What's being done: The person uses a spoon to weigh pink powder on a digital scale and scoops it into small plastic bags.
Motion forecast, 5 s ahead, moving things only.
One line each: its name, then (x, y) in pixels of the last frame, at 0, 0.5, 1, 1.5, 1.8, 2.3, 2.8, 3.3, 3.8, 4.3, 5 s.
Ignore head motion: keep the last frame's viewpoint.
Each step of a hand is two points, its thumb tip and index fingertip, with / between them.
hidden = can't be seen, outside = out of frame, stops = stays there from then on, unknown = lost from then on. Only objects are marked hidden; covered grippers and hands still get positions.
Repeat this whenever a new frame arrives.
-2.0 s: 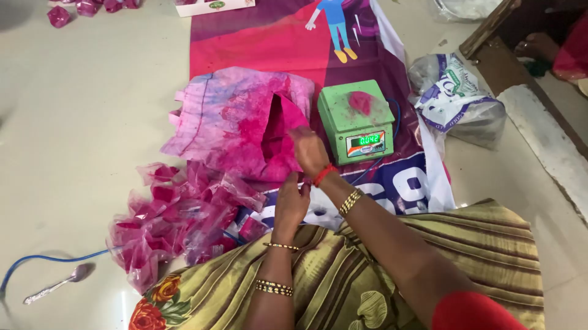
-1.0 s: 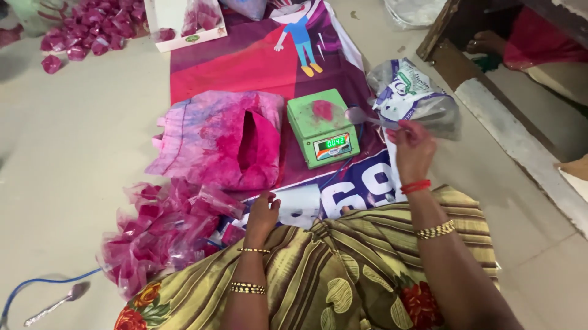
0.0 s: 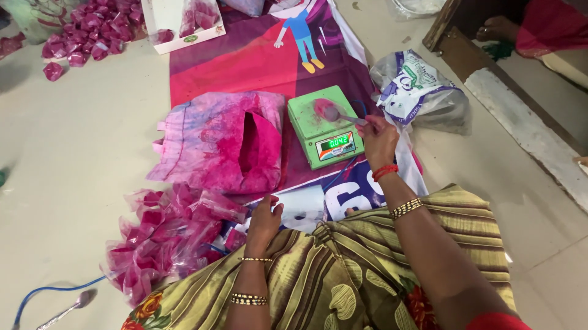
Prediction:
metal spoon: (345, 117) (349, 117) (355, 121) (355, 120) (358, 122) (369, 130) (366, 134) (294, 146) (268, 151) (268, 157) (376, 126)
right hand: (367, 122)/(365, 117) (373, 124)/(371, 120) (380, 128)/(378, 125) (380, 128)/(378, 125) (384, 130)/(382, 129) (400, 141)/(397, 139) (400, 146)/(398, 144) (325, 154)/(319, 150) (292, 157)/(287, 149) (289, 163)/(284, 155) (404, 135)/(403, 128)

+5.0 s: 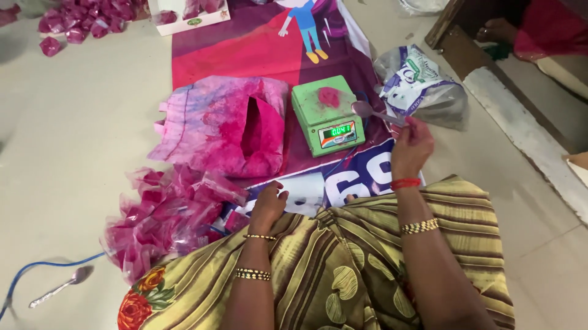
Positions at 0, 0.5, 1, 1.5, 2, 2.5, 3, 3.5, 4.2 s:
metal spoon: (378, 115) (358, 103) (353, 107) (352, 106) (359, 109) (363, 108) (367, 117) (341, 134) (269, 150)
right hand: (405, 124)/(405, 117) (376, 109)/(375, 103) (379, 114)/(377, 111) (375, 114)/(373, 110) (384, 119)/(383, 116) (388, 119)/(386, 117) (395, 128)/(393, 128) (380, 146)/(374, 144) (290, 151)/(287, 149)

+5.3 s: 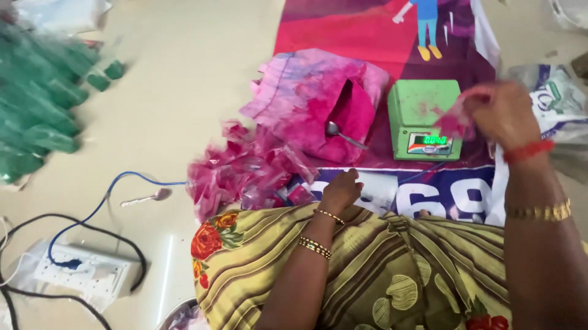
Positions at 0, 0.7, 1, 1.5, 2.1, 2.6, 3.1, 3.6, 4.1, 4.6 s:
small plastic bag of pink powder: (457, 119) (377, 188) (374, 190) (314, 160) (173, 185) (187, 189) (241, 122) hidden hidden hidden
small clear plastic bag: hidden hidden hidden hidden hidden hidden hidden hidden (358, 171) (379, 160)
left hand: (361, 184)/(355, 175) (377, 190)/(372, 171) (374, 190)/(371, 182) (307, 155)/(309, 151) (158, 186)/(155, 183) (183, 200)/(181, 193) (262, 137)/(257, 137) (351, 185)/(351, 165) (353, 170)/(352, 167) (353, 163)/(353, 157)
right hand: (466, 102)/(462, 97) (386, 181)/(385, 182) (383, 185)/(382, 186) (389, 172)/(385, 167) (382, 180)/(378, 176) (375, 194)/(371, 189) (364, 210)/(352, 208) (362, 215)/(357, 215) (380, 192)/(374, 182) (403, 162)/(406, 147)

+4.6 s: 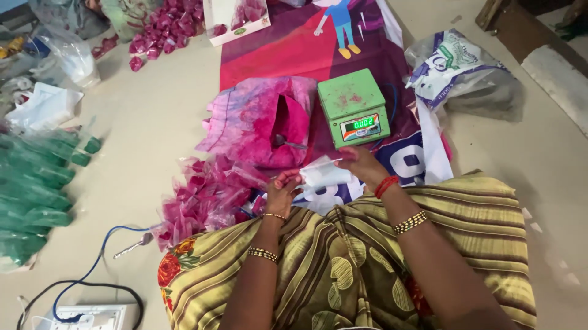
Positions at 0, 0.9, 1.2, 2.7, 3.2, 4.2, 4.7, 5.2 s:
small clear plastic bag: (318, 168) (317, 169) (314, 166) (303, 181) (310, 183) (323, 177) (323, 179) (305, 179)
left hand: (298, 178)/(297, 172) (300, 181)/(297, 175) (298, 179)/(294, 173) (307, 185)/(306, 180) (309, 184)/(308, 180) (310, 192)/(317, 168) (312, 195)/(319, 180) (304, 199)/(298, 167)
right hand: (335, 164)/(338, 150) (335, 161)/(333, 156) (334, 159)/(334, 151) (313, 187)/(311, 180) (316, 195)/(317, 191) (327, 188)/(324, 178) (327, 190)/(328, 186) (318, 189)/(304, 177)

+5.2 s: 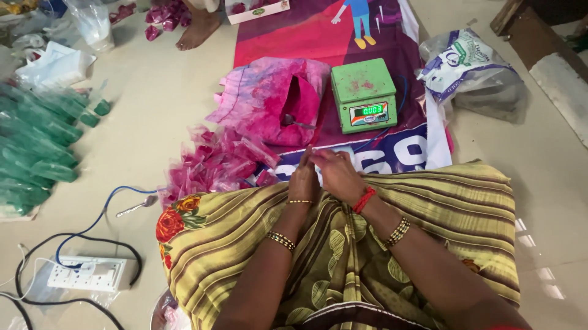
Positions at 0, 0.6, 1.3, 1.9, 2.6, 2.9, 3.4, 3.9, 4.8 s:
metal spoon: (299, 123) (299, 123) (305, 132) (312, 107) (298, 116) (298, 117) (311, 116) (311, 135) (308, 114)
small clear plastic bag: (314, 160) (322, 161) (303, 150) (310, 150) (308, 147) (306, 151) (300, 149) (259, 114) (266, 117)
left hand: (311, 181)/(309, 149) (316, 169)/(322, 156) (305, 162)/(311, 148) (308, 162)/(309, 147) (306, 161)/(307, 144) (307, 163)/(305, 147) (303, 161)/(301, 147) (259, 123)/(259, 114) (266, 121)/(263, 113)
right hand: (327, 171)/(314, 158) (328, 177)/(328, 176) (322, 137)/(329, 134) (325, 113)/(322, 108) (316, 115)/(303, 112) (321, 112)/(308, 109) (331, 112)/(325, 109) (326, 129)/(321, 129) (333, 110)/(331, 111)

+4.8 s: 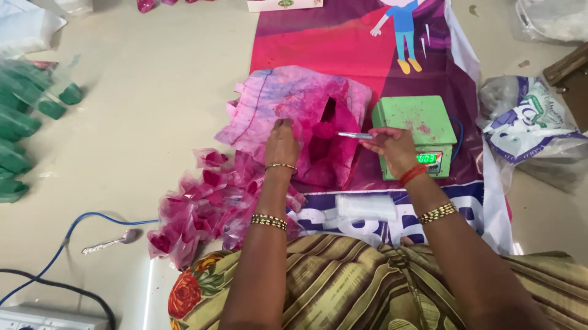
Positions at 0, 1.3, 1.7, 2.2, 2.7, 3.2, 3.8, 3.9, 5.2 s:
metal spoon: (345, 134) (352, 118) (354, 114) (333, 111) (349, 117) (329, 139) (347, 147) (354, 142) (346, 109)
small clear plastic bag: (294, 128) (318, 125) (326, 124) (317, 121) (302, 117) (300, 116) (302, 119) (304, 120) (319, 119)
left hand: (293, 134)/(291, 123) (312, 129)/(311, 115) (322, 132)/(318, 116) (319, 127)/(312, 107) (303, 125)/(298, 102) (301, 123)/(297, 101) (300, 126)/(298, 104) (304, 129)/(300, 106) (319, 131)/(314, 108)
right hand: (376, 134)/(371, 134) (385, 107)/(380, 110) (375, 103)/(371, 104) (355, 126)/(347, 115) (367, 119)/(361, 112) (348, 137)/(340, 134) (375, 149)/(368, 146) (385, 145)/(377, 142) (365, 101)/(360, 102)

